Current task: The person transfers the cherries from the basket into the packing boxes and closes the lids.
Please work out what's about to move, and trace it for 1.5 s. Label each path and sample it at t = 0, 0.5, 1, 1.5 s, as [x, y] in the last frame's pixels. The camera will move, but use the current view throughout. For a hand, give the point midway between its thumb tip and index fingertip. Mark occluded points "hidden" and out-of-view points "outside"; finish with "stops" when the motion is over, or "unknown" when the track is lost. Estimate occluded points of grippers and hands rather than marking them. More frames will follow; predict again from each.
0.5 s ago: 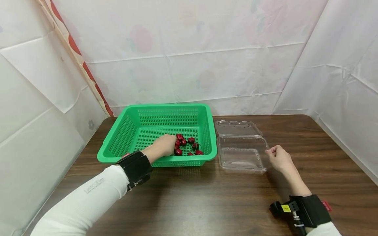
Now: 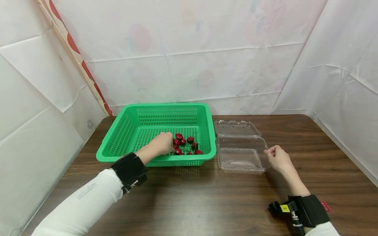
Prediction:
pair of red cherries: [175, 147] [177, 149] [179, 141] [189, 136]
left hand: [167, 151] [162, 148] [166, 141] [174, 139]

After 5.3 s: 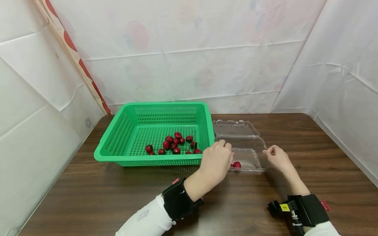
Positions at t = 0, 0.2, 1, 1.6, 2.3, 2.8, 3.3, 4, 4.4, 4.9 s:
pair of red cherries: [193, 152] [193, 152] [193, 152] [193, 152] [199, 151] [198, 151] [198, 149] [198, 141] [202, 135] [218, 134]
left hand: [226, 153] [217, 144] [197, 135] [195, 144] [192, 146] [192, 144] [192, 143] [192, 137] [197, 133] [212, 136]

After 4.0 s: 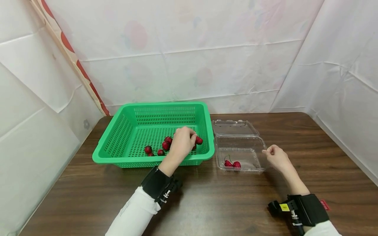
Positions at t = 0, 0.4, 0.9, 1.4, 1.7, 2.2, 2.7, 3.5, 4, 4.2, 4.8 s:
pair of red cherries: [197, 142] [201, 135] [217, 134] [233, 139] [239, 143] [244, 151] hidden hidden hidden hidden [230, 153]
left hand: [191, 138] [196, 133] [211, 136] [229, 143] [235, 148] [237, 152] [232, 157] [233, 159] [234, 158] [235, 157] [219, 146]

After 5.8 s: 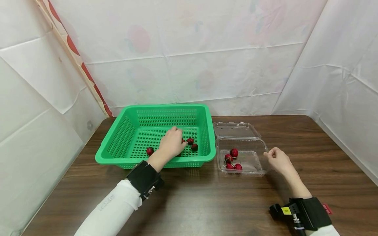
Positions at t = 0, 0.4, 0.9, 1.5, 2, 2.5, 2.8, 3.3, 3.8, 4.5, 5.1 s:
pair of red cherries: [178, 139] [178, 139] [178, 139] [177, 140] [176, 142] [175, 142] [174, 138] [180, 132] [188, 132] [216, 138] [239, 149]
left hand: [179, 139] [170, 145] [170, 144] [165, 141] [165, 142] [162, 141] [160, 138] [167, 136] [174, 136] [202, 145] [226, 153]

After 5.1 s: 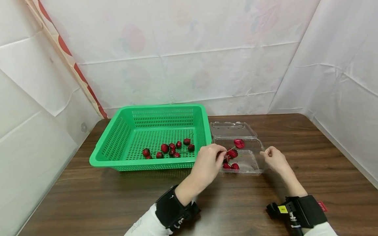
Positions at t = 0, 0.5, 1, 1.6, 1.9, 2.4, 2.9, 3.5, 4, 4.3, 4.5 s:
pair of red cherries: [236, 148] [243, 157] [246, 161] [247, 164] stops
left hand: [223, 153] [231, 160] [236, 162] [238, 163] [234, 164] [237, 164] [236, 161] [220, 154] [204, 150] [198, 145] [196, 143]

